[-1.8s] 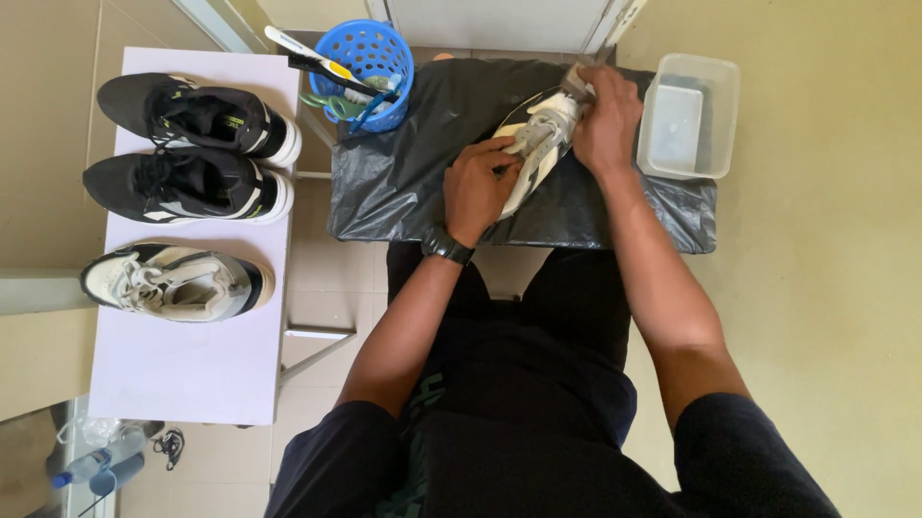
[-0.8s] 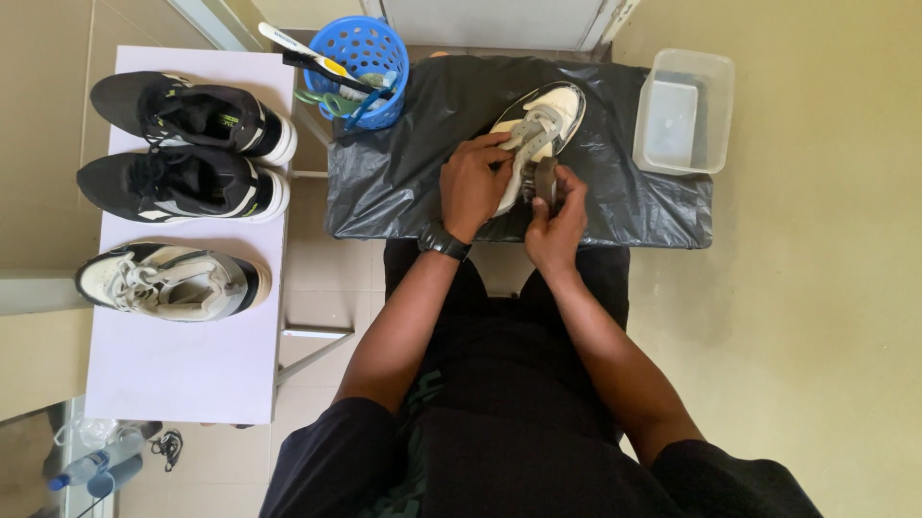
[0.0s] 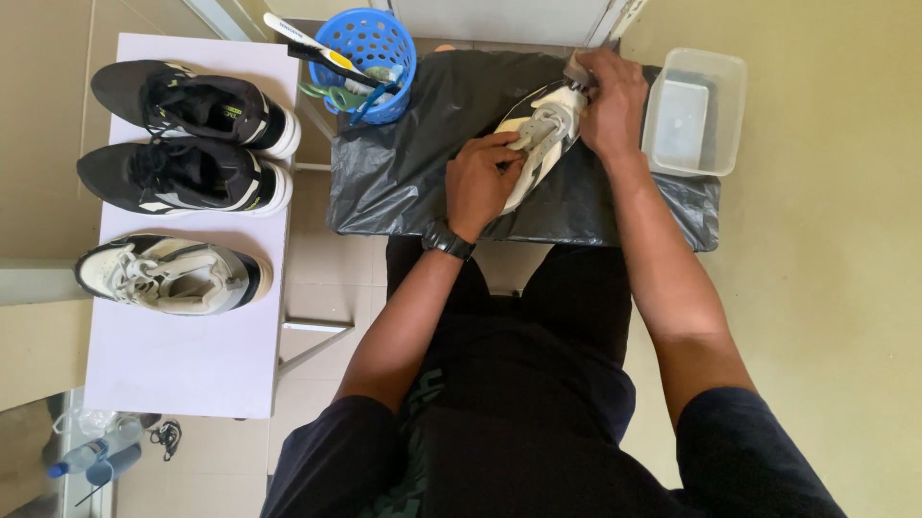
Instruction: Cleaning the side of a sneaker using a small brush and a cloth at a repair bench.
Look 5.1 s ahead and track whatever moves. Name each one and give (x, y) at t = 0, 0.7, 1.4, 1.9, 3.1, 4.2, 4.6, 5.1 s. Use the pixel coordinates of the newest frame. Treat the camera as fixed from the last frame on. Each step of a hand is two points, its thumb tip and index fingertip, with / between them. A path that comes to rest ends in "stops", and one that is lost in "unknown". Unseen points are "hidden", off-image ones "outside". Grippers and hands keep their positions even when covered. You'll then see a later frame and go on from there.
small brown block brush: (578, 72) (574, 142) (556, 165) (581, 75) (545, 175) (579, 68) (572, 69) (585, 116)
right hand: (586, 88)/(577, 59) (567, 161)/(585, 124) (551, 182)/(570, 152) (601, 102)/(584, 60) (541, 191)/(557, 155) (585, 80)/(575, 55) (584, 73)/(564, 53) (578, 138)/(592, 97)

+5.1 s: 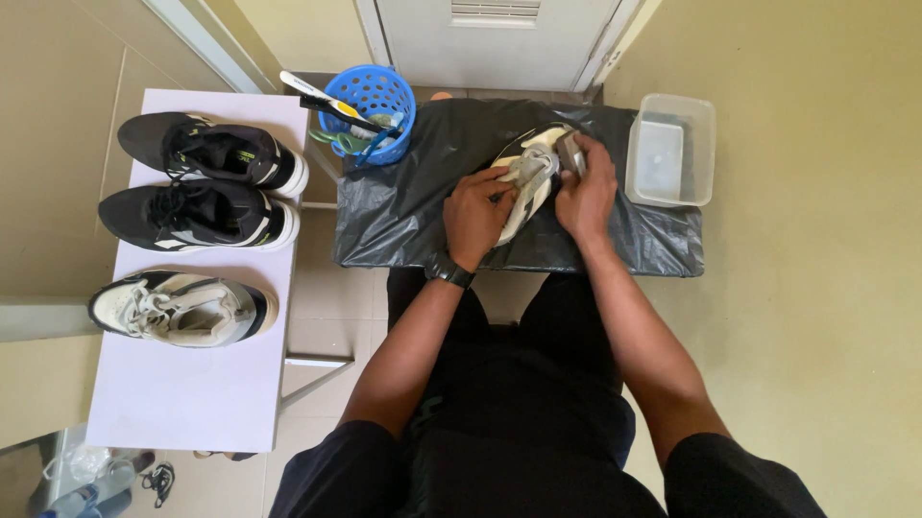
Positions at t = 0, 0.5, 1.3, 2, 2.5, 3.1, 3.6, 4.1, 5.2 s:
small brown block brush: (571, 155) (523, 231) (566, 120) (572, 147) (528, 220) (570, 147) (565, 118) (569, 161) (568, 131)
right hand: (565, 176)/(575, 139) (523, 244)/(538, 213) (585, 144)/(567, 104) (571, 162)/(574, 125) (524, 234)/(538, 202) (575, 165)/(576, 132) (587, 139)/(566, 105) (564, 180)/(573, 143) (589, 156)/(570, 114)

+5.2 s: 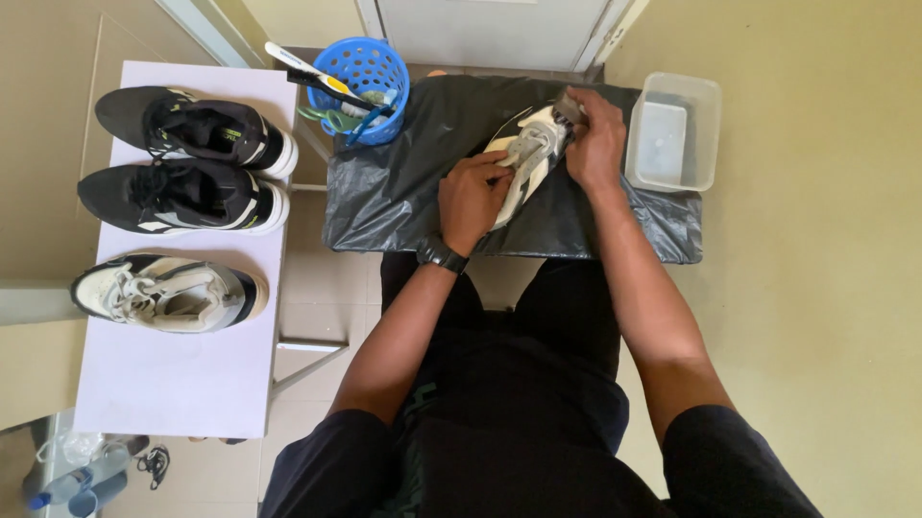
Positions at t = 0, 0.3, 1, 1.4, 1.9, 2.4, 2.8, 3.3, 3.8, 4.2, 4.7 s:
small brown block brush: (568, 111) (560, 99) (567, 119) (531, 192) (558, 151) (561, 95) (561, 96) (556, 166) (536, 197) (569, 121) (558, 95)
right hand: (589, 137)/(570, 92) (584, 119)/(557, 83) (578, 145)/(566, 101) (526, 204)/(541, 171) (559, 166)/(568, 132) (584, 116)/(559, 80) (586, 118)/(559, 81) (548, 181)/(567, 147) (531, 209)/(550, 176) (571, 140)/(573, 104) (582, 113)/(556, 84)

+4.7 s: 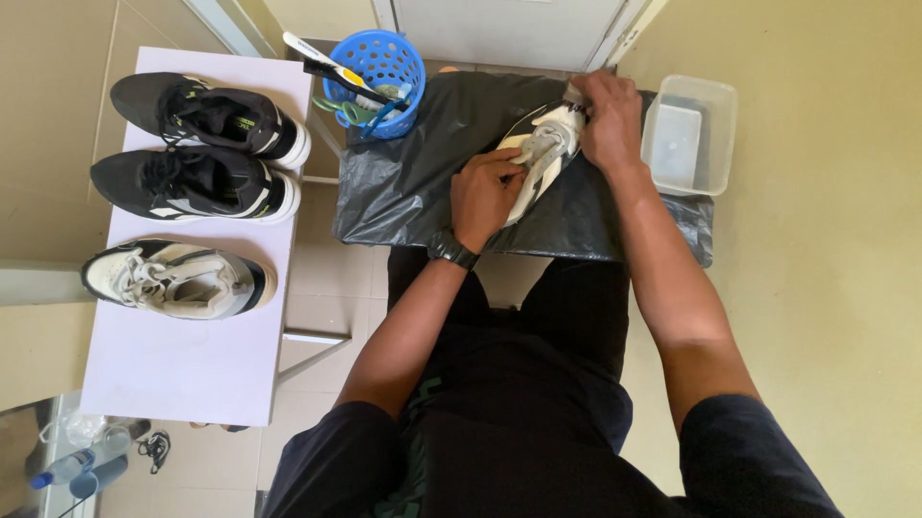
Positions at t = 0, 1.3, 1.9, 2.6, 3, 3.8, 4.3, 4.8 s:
small brown block brush: (575, 95) (582, 152) (576, 96) (570, 170) (542, 200) (575, 94) (592, 112) (541, 211)
right hand: (598, 114)/(573, 84) (579, 164)/(592, 129) (594, 109)/(574, 81) (562, 184)/(584, 148) (538, 214)/(558, 182) (596, 107)/(570, 82) (591, 128)/(595, 88) (531, 223)/(557, 194)

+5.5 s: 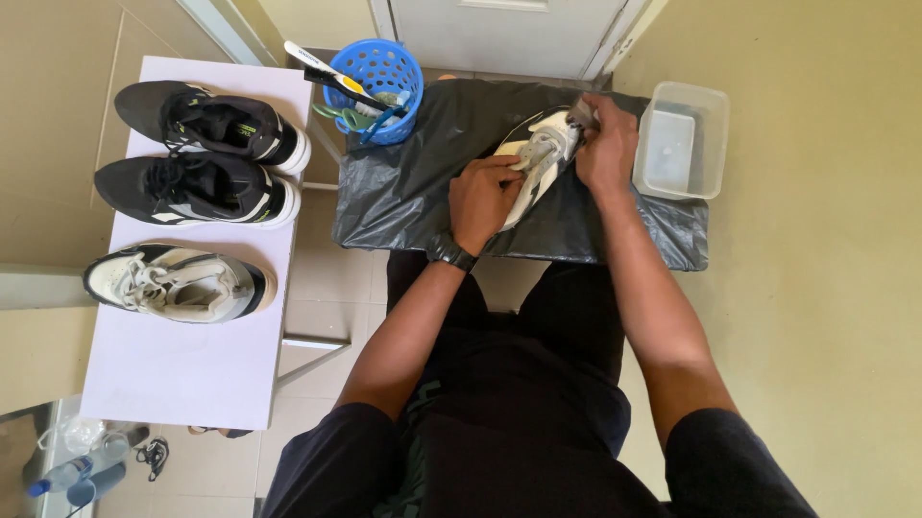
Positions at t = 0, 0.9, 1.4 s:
small brown block brush: (582, 115) (568, 102) (571, 105)
right hand: (599, 140)/(586, 96) (592, 121)/(565, 88) (597, 130)/(570, 95)

